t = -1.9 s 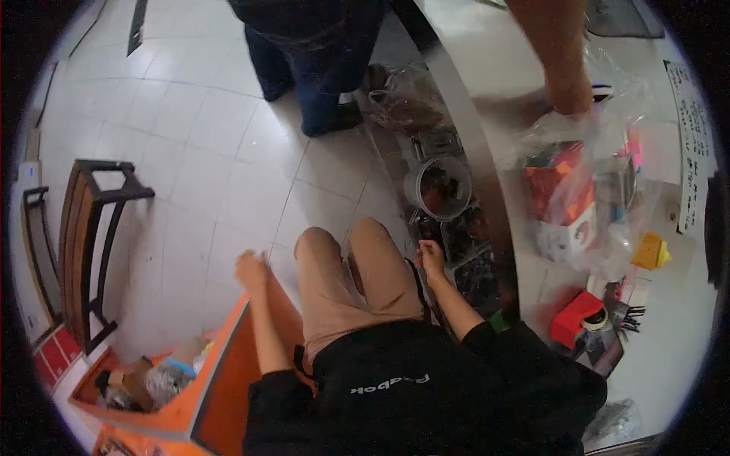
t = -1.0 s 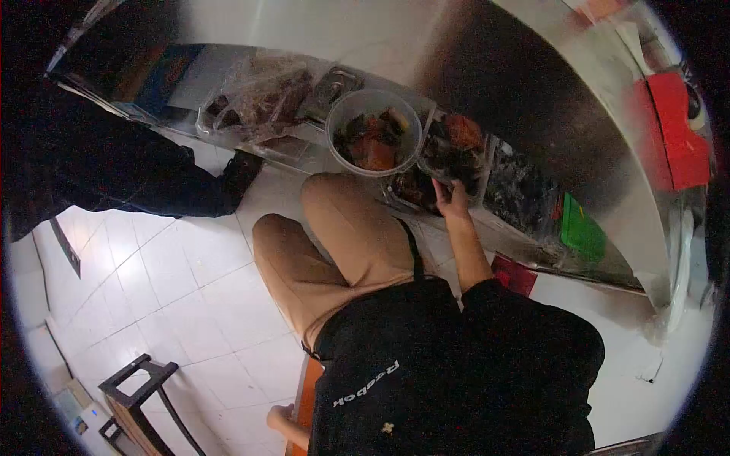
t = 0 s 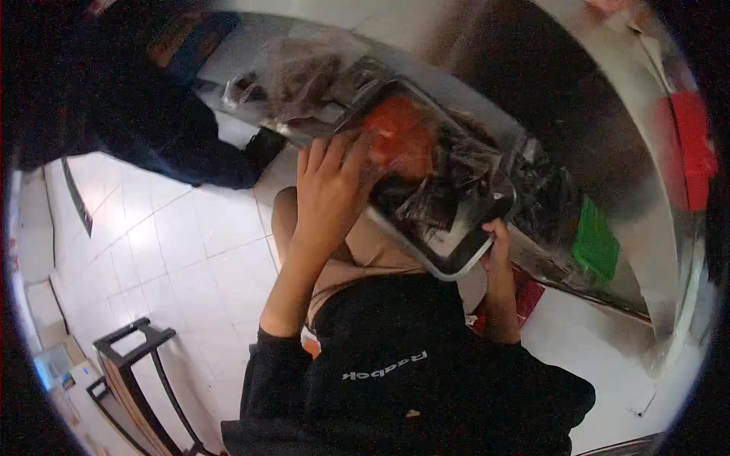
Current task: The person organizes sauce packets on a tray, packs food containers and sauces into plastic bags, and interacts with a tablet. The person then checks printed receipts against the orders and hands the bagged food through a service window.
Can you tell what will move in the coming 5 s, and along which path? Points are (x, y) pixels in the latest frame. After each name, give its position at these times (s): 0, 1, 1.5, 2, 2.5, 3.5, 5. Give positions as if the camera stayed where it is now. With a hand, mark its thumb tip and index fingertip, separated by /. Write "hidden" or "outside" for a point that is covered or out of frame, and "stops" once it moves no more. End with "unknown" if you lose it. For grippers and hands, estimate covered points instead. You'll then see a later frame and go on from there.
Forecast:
steel tray of sauce packets: (420, 179) (274, 243) (273, 239) (273, 241) (281, 238) (286, 246) (337, 216)
orange sauce packet: hidden (222, 203) (262, 197) hidden hidden hidden hidden
orange sauce packet: hidden hidden hidden (228, 225) (257, 212) hidden hidden
orange sauce packet: hidden hidden hidden hidden hidden (248, 197) (341, 180)
left hand: (372, 170)/(367, 135) (223, 210)/(222, 197) (258, 241)/(253, 207) (212, 244)/(219, 226) (250, 251)/(250, 219) (234, 218)/(225, 188) (370, 241)/(377, 209)
right hand: (486, 220)/(485, 225) (428, 228)/(422, 229) (432, 228)/(429, 230) (435, 228)/(433, 232) (439, 228)/(435, 234) (444, 226)/(439, 231) (448, 224)/(444, 231)

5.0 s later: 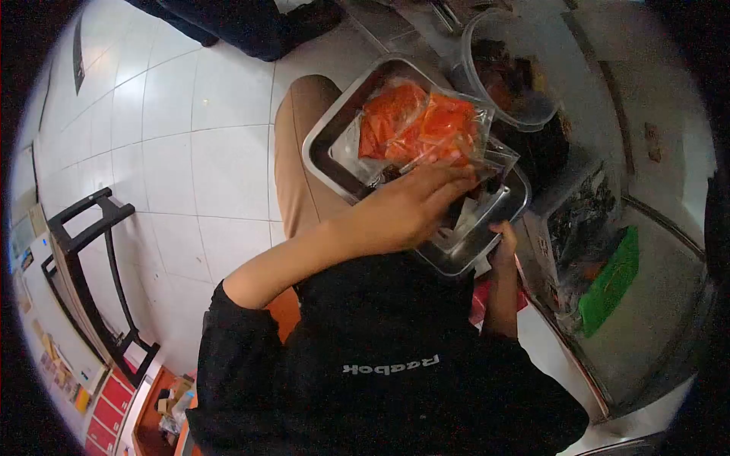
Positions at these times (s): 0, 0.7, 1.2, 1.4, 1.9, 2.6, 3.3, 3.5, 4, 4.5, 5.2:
left hand: (442, 216)/(476, 183) (428, 160)/(428, 129) (394, 149)/(377, 106) (407, 144)/(378, 110) (431, 217)/(441, 183) (406, 138)/(392, 105) (396, 195)/(397, 171) (401, 217)/(402, 193) (392, 193)/(386, 159) (392, 200)/(388, 181) (377, 208)/(374, 202)

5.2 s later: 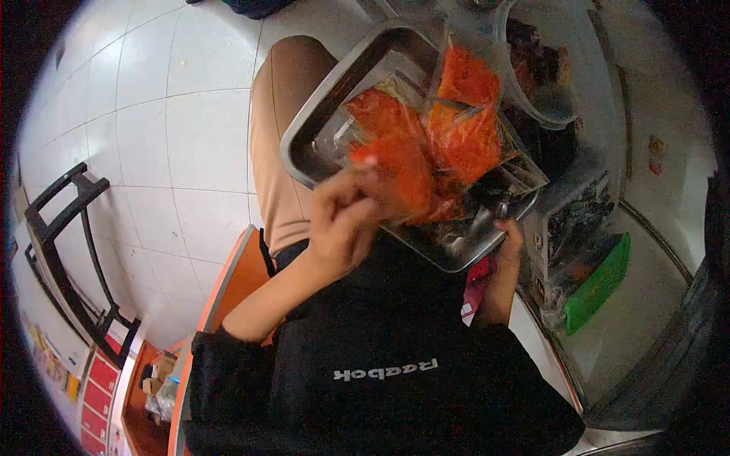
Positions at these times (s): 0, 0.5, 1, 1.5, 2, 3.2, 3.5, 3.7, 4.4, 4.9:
steel tray of sauce packets: (411, 146) (414, 147) (416, 145) (419, 158) (496, 152) (573, 171) hidden hidden hidden hidden
orange sauce packet: (394, 173) (403, 152) (400, 143) hidden hidden hidden hidden hidden hidden hidden
left hand: (377, 206)/(374, 200) (349, 139)/(345, 136) (385, 152)/(341, 124) (454, 73)/(428, 29) (556, 99)/(578, 28) outside unknown
right hand: (502, 216)/(490, 220) (497, 221)/(492, 218) (496, 222)/(492, 219) (500, 217)/(494, 221) (509, 238)/(500, 231) (426, 159)/(477, 123) (403, 191)/(435, 130) (385, 279)/(460, 153) unknown

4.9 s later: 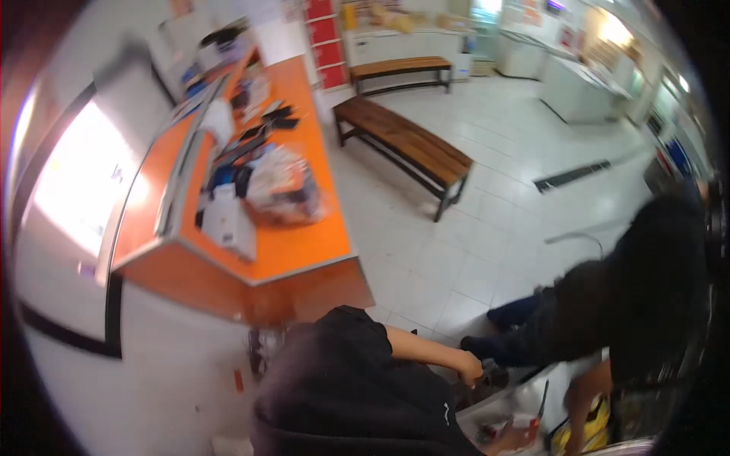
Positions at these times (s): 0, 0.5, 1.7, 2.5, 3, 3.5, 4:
clear plastic bag with food box: hidden hidden (453, 447) outside outside outside outside
left hand: (472, 388)/(465, 375) (459, 392)/(451, 381) (497, 448)/(494, 446) outside outside outside outside
right hand: (523, 402)/(541, 404) (512, 424)/(541, 426) outside outside outside outside outside

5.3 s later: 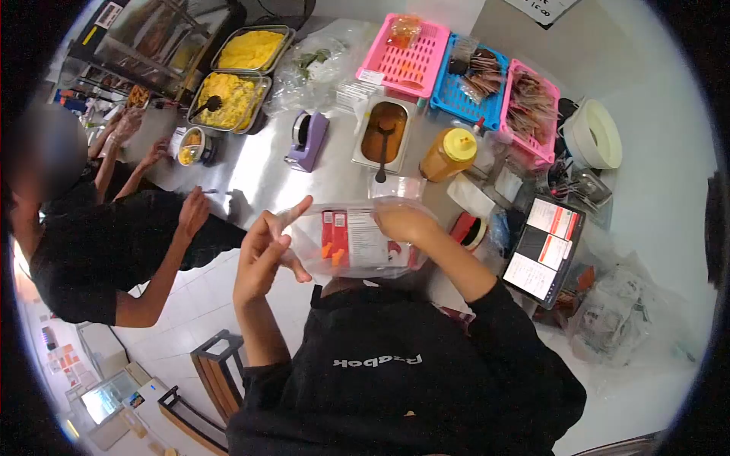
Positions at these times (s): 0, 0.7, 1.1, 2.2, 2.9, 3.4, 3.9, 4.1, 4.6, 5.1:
red and white food box: (354, 237) (364, 230) (351, 247) (330, 248) (380, 243) (415, 309) (418, 301) (371, 265) (374, 258) (371, 264)
clear plastic bag with food box: (359, 239) (364, 234) (356, 240) (327, 251) (375, 247) (405, 303) (420, 296) (370, 262) (374, 260) (371, 266)
left hand: (286, 237)/(276, 237) (270, 221)/(265, 226) (281, 223)/(271, 228) (342, 264)/(328, 228) (371, 273)/(402, 230) (388, 242)/(395, 268) (412, 278)/(401, 263) (361, 258)/(354, 256) (363, 267)/(361, 254) (348, 263)/(363, 250)
right hand: (379, 219)/(381, 220) (516, 134)/(520, 133) (357, 221)/(349, 217) (346, 251)/(348, 215) (352, 250)/(350, 239) (427, 302)/(460, 313) (474, 248)/(466, 245) (515, 180)/(513, 176) (489, 204)/(488, 201) (382, 253)/(377, 246)

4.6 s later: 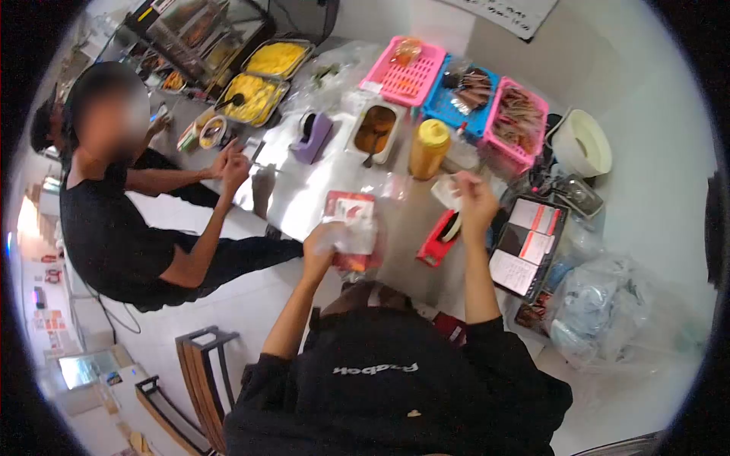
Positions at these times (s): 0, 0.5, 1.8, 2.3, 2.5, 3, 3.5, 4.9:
left hand: (339, 236)/(339, 225) (326, 232)/(340, 219) (347, 234)/(349, 227) (342, 223)/(343, 216) (333, 226)/(328, 210) (353, 267)/(339, 237) (359, 267)/(344, 237) (375, 265)/(360, 244)
right hand: (457, 181)/(456, 179) (356, 223)/(353, 216) (360, 235)/(359, 227) (443, 249)/(448, 247) (434, 254)/(435, 256) (417, 268)/(416, 267) (433, 254)/(456, 249) (430, 267)/(441, 260)

